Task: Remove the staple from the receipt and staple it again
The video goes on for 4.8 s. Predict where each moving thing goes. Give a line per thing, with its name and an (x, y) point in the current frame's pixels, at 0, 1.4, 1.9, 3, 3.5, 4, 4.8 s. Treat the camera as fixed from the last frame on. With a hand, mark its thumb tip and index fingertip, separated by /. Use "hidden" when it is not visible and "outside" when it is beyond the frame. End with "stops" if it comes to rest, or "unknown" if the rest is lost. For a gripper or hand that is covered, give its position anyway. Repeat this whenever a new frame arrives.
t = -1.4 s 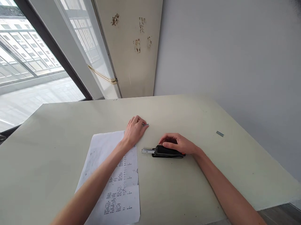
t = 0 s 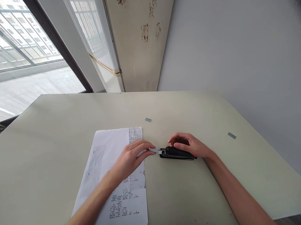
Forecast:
black stapler with orange button: (178, 153) (179, 153) (179, 153) (176, 156) (176, 155) (174, 157) (175, 160)
white paper with printed receipts: (114, 175) (114, 175) (114, 175) (114, 175) (114, 175) (117, 174) (138, 197)
left hand: (153, 152)/(156, 149) (153, 152)/(153, 147) (152, 156)/(147, 157) (154, 161)/(159, 166) (157, 163)/(161, 165) (126, 130)/(122, 130) (147, 147)/(144, 143)
right hand: (173, 144)/(170, 145) (174, 144)/(171, 144) (174, 139)/(171, 142) (179, 128)/(175, 136) (183, 126)/(178, 135) (167, 164)/(165, 152) (172, 152)/(171, 146)

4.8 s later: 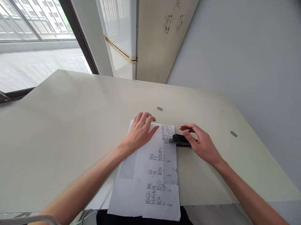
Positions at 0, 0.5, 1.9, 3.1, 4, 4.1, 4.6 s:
black stapler with orange button: (183, 141) (178, 140) stops
left hand: (158, 127)/(155, 125) (162, 168)/(169, 149) (163, 166)/(171, 150) stops
right hand: (183, 132)/(180, 130) (173, 124)/(169, 123) (172, 125)/(168, 125) (170, 128)/(167, 125) stops

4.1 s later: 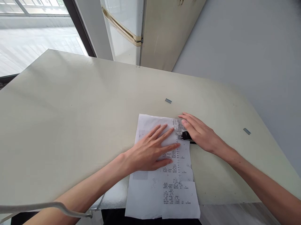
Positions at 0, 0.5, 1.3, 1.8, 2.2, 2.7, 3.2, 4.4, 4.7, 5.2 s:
black stapler with orange button: (189, 136) (188, 136) (185, 136) (183, 136) (198, 137) (203, 137) (193, 116) (174, 123) stops
white paper with printed receipts: (161, 161) (162, 161) (163, 161) (162, 161) (159, 159) (158, 164) (170, 161) (211, 124) (216, 124) (216, 124)
left hand: (172, 162)/(180, 146) (172, 161)/(180, 145) (173, 162)/(181, 145) (173, 161)/(182, 145) (168, 157)/(177, 140) (181, 139)/(187, 126) (192, 117)/(189, 114) (166, 126)/(165, 117) (164, 127)/(163, 122) (159, 132)/(164, 118)
right hand: (184, 120)/(178, 117) (182, 121)/(177, 118) (180, 122)/(175, 119) (179, 121)/(174, 113) (195, 138)/(189, 127) (177, 186)/(169, 172) (183, 200)/(180, 177) (217, 131)/(212, 119) (197, 117)/(188, 113) (189, 112)/(181, 113)

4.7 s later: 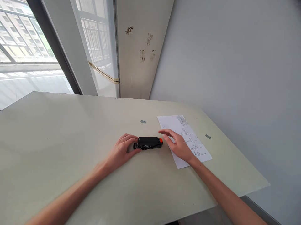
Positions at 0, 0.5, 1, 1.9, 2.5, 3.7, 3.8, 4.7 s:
black stapler with orange button: (148, 143) (149, 144) (148, 144) (148, 148) (152, 149) (149, 142) (149, 142) (127, 121)
strip of silver staples: hidden hidden (129, 151) (129, 148) (129, 146) hidden hidden (126, 143)
left hand: (141, 148)/(140, 144) (137, 153)/(140, 140) (112, 123)/(116, 124) (119, 127)/(127, 130) (124, 132)/(131, 132) (127, 134)/(131, 133) (120, 131)/(126, 131) (114, 128)/(128, 128)
right hand: (164, 135)/(159, 133) (158, 131)/(155, 133) (159, 131)/(155, 134) (146, 143)/(147, 145) (149, 140)/(146, 141) (149, 144)/(151, 136) (148, 142)/(148, 136) (125, 148)/(122, 141)

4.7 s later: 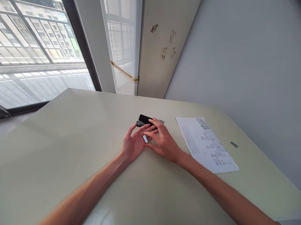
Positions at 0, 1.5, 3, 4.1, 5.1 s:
white paper with printed receipts: (205, 142) (200, 141) (176, 165) (139, 167) (140, 162)
strip of silver staples: (146, 139) (240, 151) stops
left hand: (138, 123)/(150, 125) (154, 127)/(159, 127) (154, 138)/(157, 138) (149, 142)/(151, 132) (158, 150)/(163, 135)
right hand: (147, 144)/(144, 136) (222, 154)/(222, 147) (193, 189)/(189, 175) (173, 139)/(169, 142) (174, 135)/(170, 139)

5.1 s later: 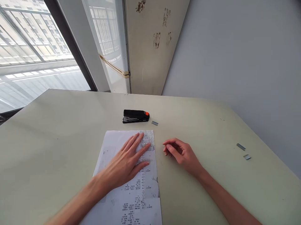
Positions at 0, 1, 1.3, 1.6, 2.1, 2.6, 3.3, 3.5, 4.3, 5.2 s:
black stapler with orange button: (136, 116) (136, 116) (137, 116) (154, 115) (196, 157) (193, 154) (191, 152) (192, 152) (191, 150) (190, 150)
strip of silver staples: (155, 123) (155, 123) (155, 123) (155, 123) (155, 123) (155, 123) (155, 123) (155, 123) (156, 123) (164, 151)
left hand: (147, 163)/(153, 144) (134, 117)/(132, 110) (136, 116)/(133, 112) (153, 118)/(149, 112) (194, 159)/(191, 153) (184, 163)/(182, 149) (175, 157)/(171, 154) (168, 158)/(163, 156) (160, 123)/(156, 123) (166, 154)/(166, 151)
right hand: (167, 145)/(163, 148) (169, 146)/(164, 148) (169, 147)/(164, 148) (186, 134)/(180, 134) (200, 133)/(194, 133) (197, 132)/(191, 135) (190, 159)/(183, 149) (193, 157)/(186, 148) (193, 156)/(185, 145) (192, 155)/(184, 145)

